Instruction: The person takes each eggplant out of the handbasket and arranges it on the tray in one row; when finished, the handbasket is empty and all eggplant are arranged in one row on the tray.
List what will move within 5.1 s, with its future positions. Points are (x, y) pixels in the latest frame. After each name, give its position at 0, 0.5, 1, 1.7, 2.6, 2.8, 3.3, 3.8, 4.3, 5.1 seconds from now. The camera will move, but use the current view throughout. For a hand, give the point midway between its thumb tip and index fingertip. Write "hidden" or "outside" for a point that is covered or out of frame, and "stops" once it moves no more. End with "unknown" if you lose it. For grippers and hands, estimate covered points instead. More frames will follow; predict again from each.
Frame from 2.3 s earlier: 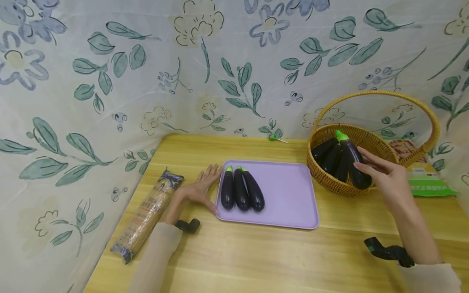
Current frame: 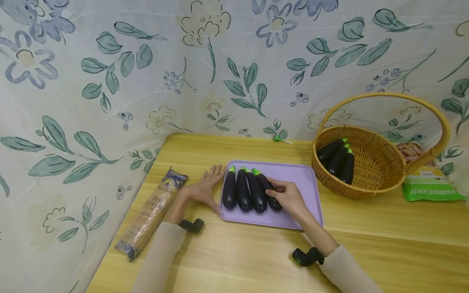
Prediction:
dark purple eggplant with green stem: (348, 168) (348, 168) (348, 168) (348, 168) (348, 167) (348, 168) (348, 167) (347, 167) (348, 166) (356, 156)
right hand: (271, 185) (270, 184) (278, 176) (347, 146) (358, 158) (357, 159) (356, 161) (356, 161) (357, 161) (366, 145)

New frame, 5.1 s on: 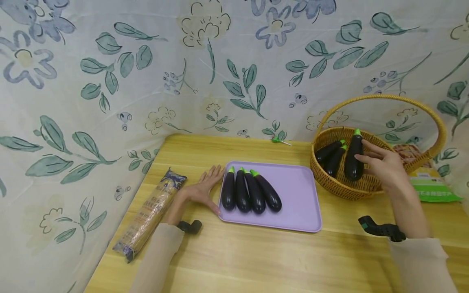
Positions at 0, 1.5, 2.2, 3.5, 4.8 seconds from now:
dark purple eggplant with green stem: (354, 157) (286, 189) (283, 189) stops
right hand: (364, 146) (284, 180) (280, 181) (282, 180) (354, 147)

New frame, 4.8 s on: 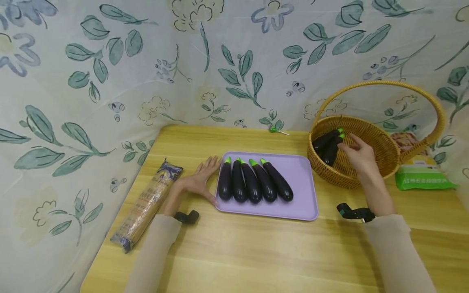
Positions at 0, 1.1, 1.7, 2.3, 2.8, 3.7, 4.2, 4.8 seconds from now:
dark purple eggplant with green stem: (332, 151) (331, 151) (332, 150) (335, 146) (332, 148) (295, 182) (294, 186) (294, 186)
right hand: (352, 136) (341, 144) (340, 146) (346, 139) (343, 141) (297, 179) (296, 182) (296, 183)

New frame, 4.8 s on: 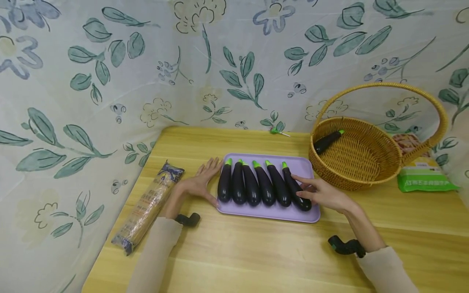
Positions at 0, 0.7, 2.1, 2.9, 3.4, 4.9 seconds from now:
right hand: (298, 185) (300, 184) (307, 172) (344, 134) (341, 136) (340, 140)

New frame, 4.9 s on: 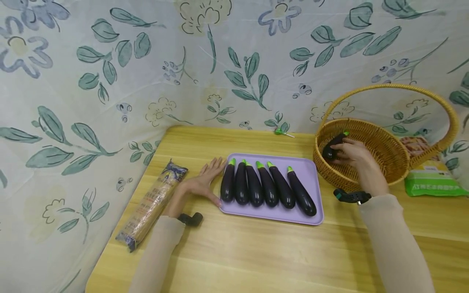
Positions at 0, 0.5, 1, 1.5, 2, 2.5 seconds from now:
dark purple eggplant with green stem: (333, 146) (339, 149) (340, 163) (316, 187) (313, 190) (312, 191)
right hand: (345, 142) (350, 144) (352, 160) (320, 184) (317, 189) (315, 191)

